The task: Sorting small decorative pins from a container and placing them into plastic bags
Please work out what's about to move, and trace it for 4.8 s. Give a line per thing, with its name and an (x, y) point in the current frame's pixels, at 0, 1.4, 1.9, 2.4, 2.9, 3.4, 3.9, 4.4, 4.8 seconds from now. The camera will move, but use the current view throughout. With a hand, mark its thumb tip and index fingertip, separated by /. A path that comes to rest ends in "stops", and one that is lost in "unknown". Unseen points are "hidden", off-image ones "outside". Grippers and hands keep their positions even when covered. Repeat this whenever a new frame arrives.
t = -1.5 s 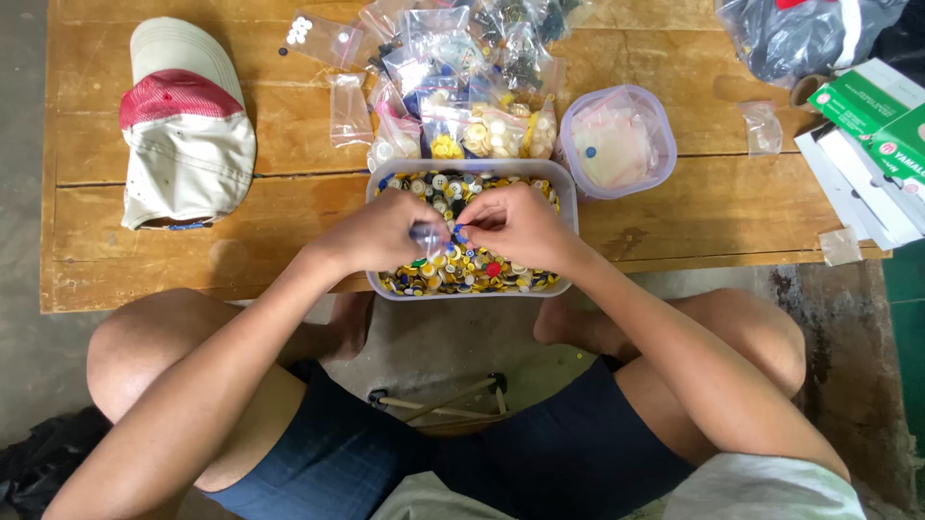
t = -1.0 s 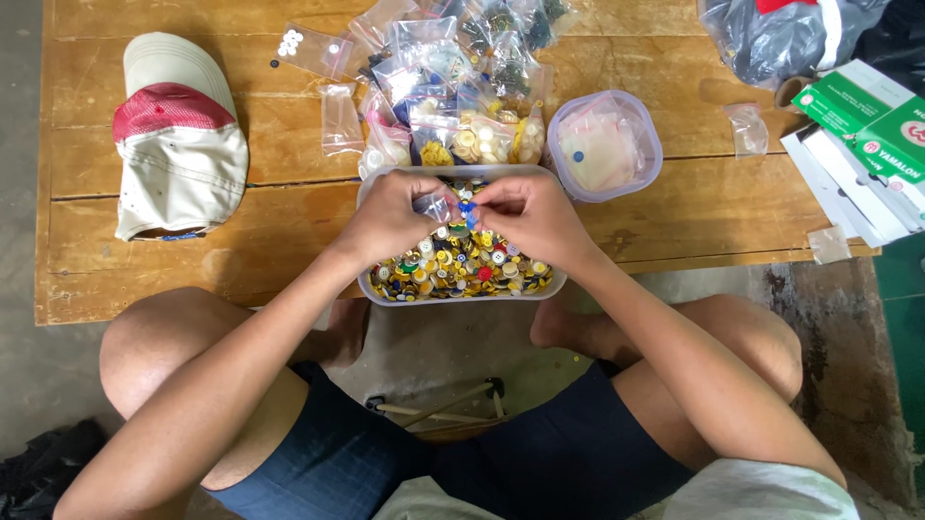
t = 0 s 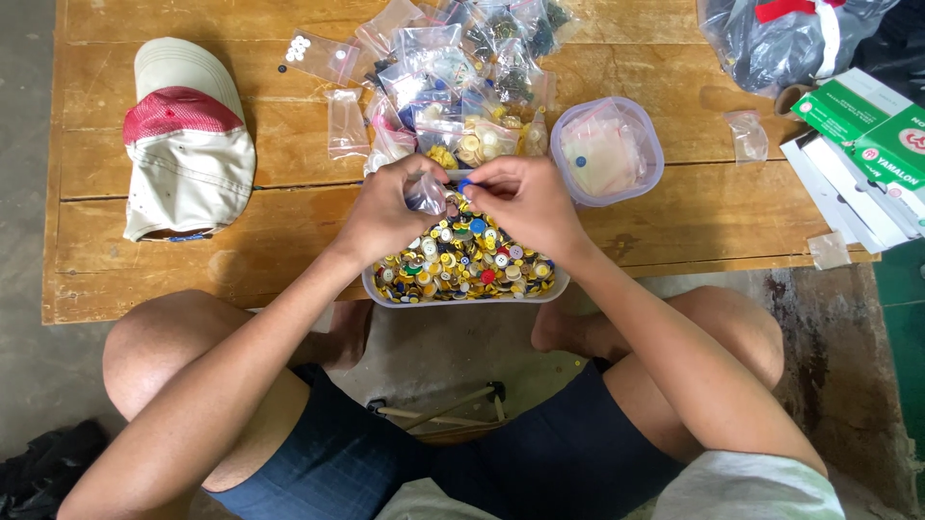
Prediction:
small zip bag of blue buttons: (425, 195) (450, 212) (441, 195) (406, 169) (419, 185) (411, 179) (455, 217) (465, 219) (460, 213)
left hand: (445, 216)/(453, 183) (477, 229)/(473, 207) (480, 208)/(471, 186) (444, 165)/(426, 169) (448, 167)/(447, 149) (443, 182)/(442, 173) (466, 248)/(471, 219) (474, 248)/(474, 219) (478, 235)/(469, 208)
right hand: (472, 195)/(466, 184) (476, 208)/(453, 195) (466, 200)/(457, 180) (502, 205)/(500, 198) (494, 213)/(501, 235) (489, 211)/(476, 211) (501, 257)/(500, 248) (504, 241)/(502, 236) (510, 264)/(511, 262)

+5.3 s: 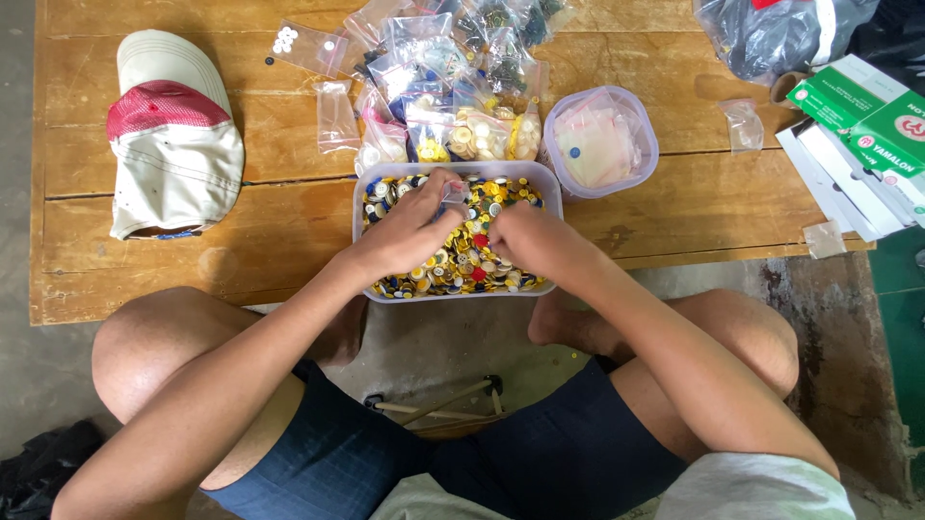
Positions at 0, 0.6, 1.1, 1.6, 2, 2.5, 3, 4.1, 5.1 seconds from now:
small zip bag of blue buttons: (449, 198) (451, 196) (432, 175) (427, 174) (445, 199) (435, 187) (444, 197) (403, 180) (422, 193)
blue button: hidden hidden hidden hidden (472, 211) (468, 196) (472, 172) hidden hidden
left hand: (459, 209)/(460, 187) (471, 199)/(475, 192) (430, 150)/(450, 168) (442, 160)/(455, 170) (461, 208)/(473, 180) (459, 205)/(465, 170) (476, 210)/(481, 184) (416, 168)/(412, 182) (437, 177)/(443, 187)
right hand: (497, 248)/(504, 257) (480, 184)/(469, 190) (545, 239)/(542, 247) (527, 223)/(531, 232) (478, 213)/(471, 209) (480, 200)/(472, 190) (481, 171)/(476, 163) (519, 223)/(519, 211) (493, 202)/(468, 193)

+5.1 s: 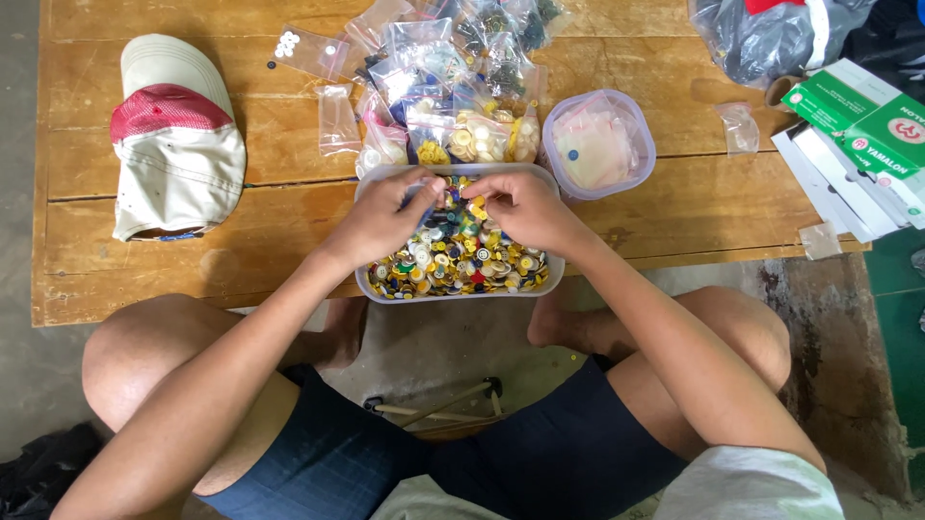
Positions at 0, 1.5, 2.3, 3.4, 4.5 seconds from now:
small zip bag of blue buttons: (423, 194) (423, 210) (399, 180) (397, 176) (406, 177)
left hand: (438, 177)/(444, 187) (428, 228)/(428, 212) (412, 194)/(415, 183) (376, 123)/(416, 169) (392, 134)/(433, 159)
right hand: (493, 202)/(469, 193) (481, 225)/(473, 216) (482, 216)/(475, 206) (481, 217)/(477, 212) (481, 214)/(482, 210)

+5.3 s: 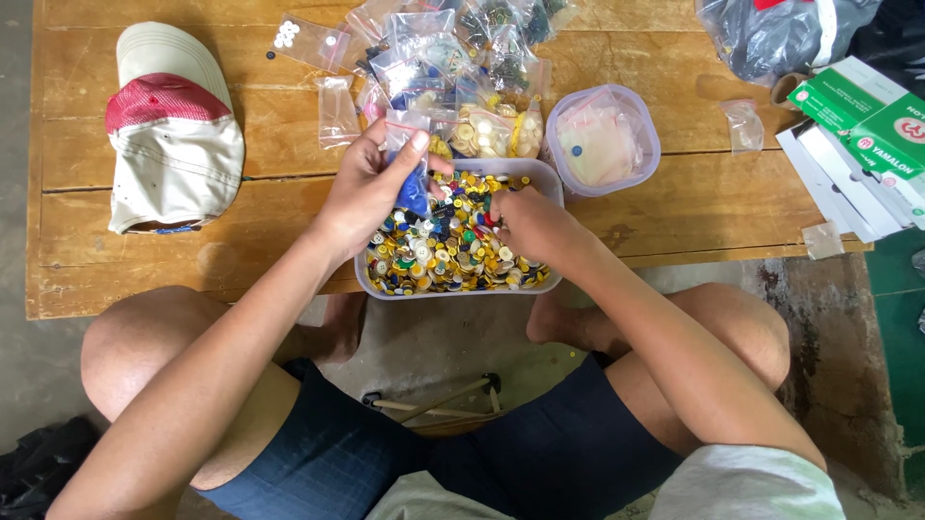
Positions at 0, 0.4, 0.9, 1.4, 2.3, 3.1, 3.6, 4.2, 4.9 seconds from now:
small zip bag of blue buttons: (409, 170) (397, 163) (410, 162) (407, 174) (414, 185) (420, 180) (420, 183) (428, 201) (420, 179)
blue button: hidden hidden hidden hidden hidden (465, 190) (467, 177) (434, 189) hidden
left hand: (424, 139)/(432, 136) (405, 122)/(416, 123) (431, 173)/(440, 159) (429, 183)/(426, 182) (436, 181)/(435, 194) (452, 204)/(456, 186) (439, 203)/(453, 184) (465, 205)/(464, 187) (450, 188)/(449, 175)
right hand: (497, 232)/(496, 220) (490, 196)/(484, 198) (481, 225)/(479, 217) (507, 197)/(504, 195) (529, 214)/(530, 223) (466, 200)/(459, 187) (468, 185)/(458, 171) (446, 191)/(433, 179) (449, 168)/(424, 166)

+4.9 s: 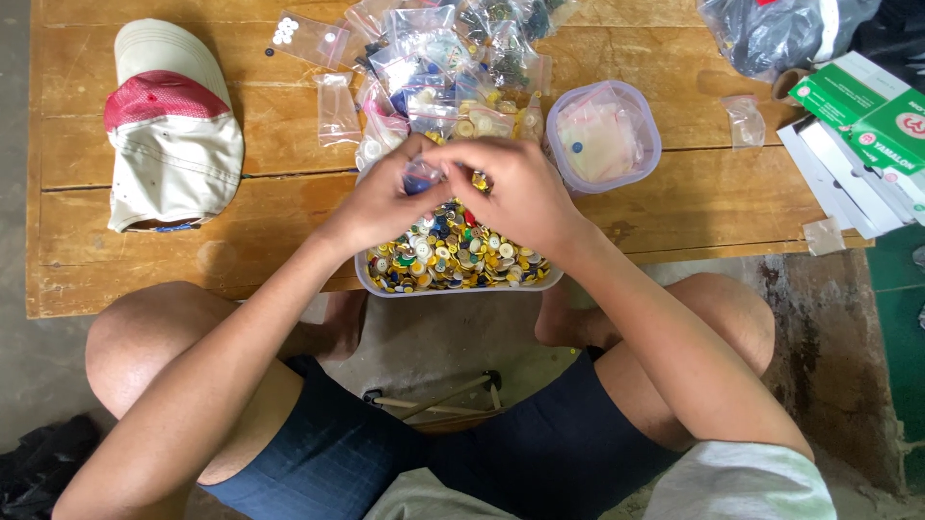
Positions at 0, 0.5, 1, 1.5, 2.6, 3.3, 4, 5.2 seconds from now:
small zip bag of blue buttons: (421, 176) (405, 171) (394, 170) (405, 174) (413, 183) (426, 197) (423, 193) (435, 172)
left hand: (451, 185)/(449, 172) (426, 174)/(420, 178) (418, 175)/(403, 177) (429, 172)/(415, 173) (440, 193)/(425, 178) (458, 217)/(443, 191) (452, 214)/(445, 190) (444, 162)/(443, 163)
right hand: (450, 164)/(424, 163) (436, 204)/(433, 198) (452, 176)/(445, 176) (466, 197)/(462, 196) (479, 183)/(476, 191) (450, 186)/(433, 184) (438, 188)/(427, 182) (463, 166)/(451, 133)

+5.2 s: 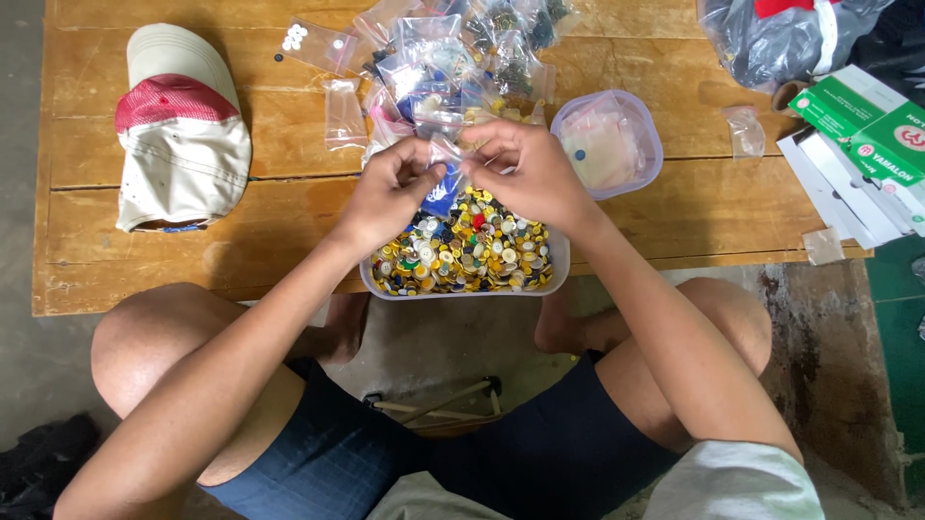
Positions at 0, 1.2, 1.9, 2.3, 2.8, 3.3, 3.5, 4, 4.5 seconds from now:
small zip bag of blue buttons: (442, 176) (514, 139) (514, 139) hidden hidden hidden hidden hidden hidden
clear zip bag with one blue button: (598, 147) (598, 147) (588, 127) (485, 168) (469, 167) (474, 156) (464, 143) (465, 148) (464, 124)
left hand: (451, 166)/(451, 168) (440, 242)/(435, 212) (450, 217)/(444, 201) (470, 173)/(462, 149) (454, 160)/(453, 156) (456, 167)/(460, 165) (443, 156)/(457, 158) (444, 170)/(450, 122) (454, 166)/(446, 156)
right hand: (470, 171)/(459, 138) (603, 134)/(597, 145) (595, 117)/(592, 108) (503, 163)/(491, 161) (479, 184)/(473, 171) (488, 180)/(480, 164) (480, 184)/(471, 166) (483, 181)/(479, 174) (476, 172)/(473, 161)

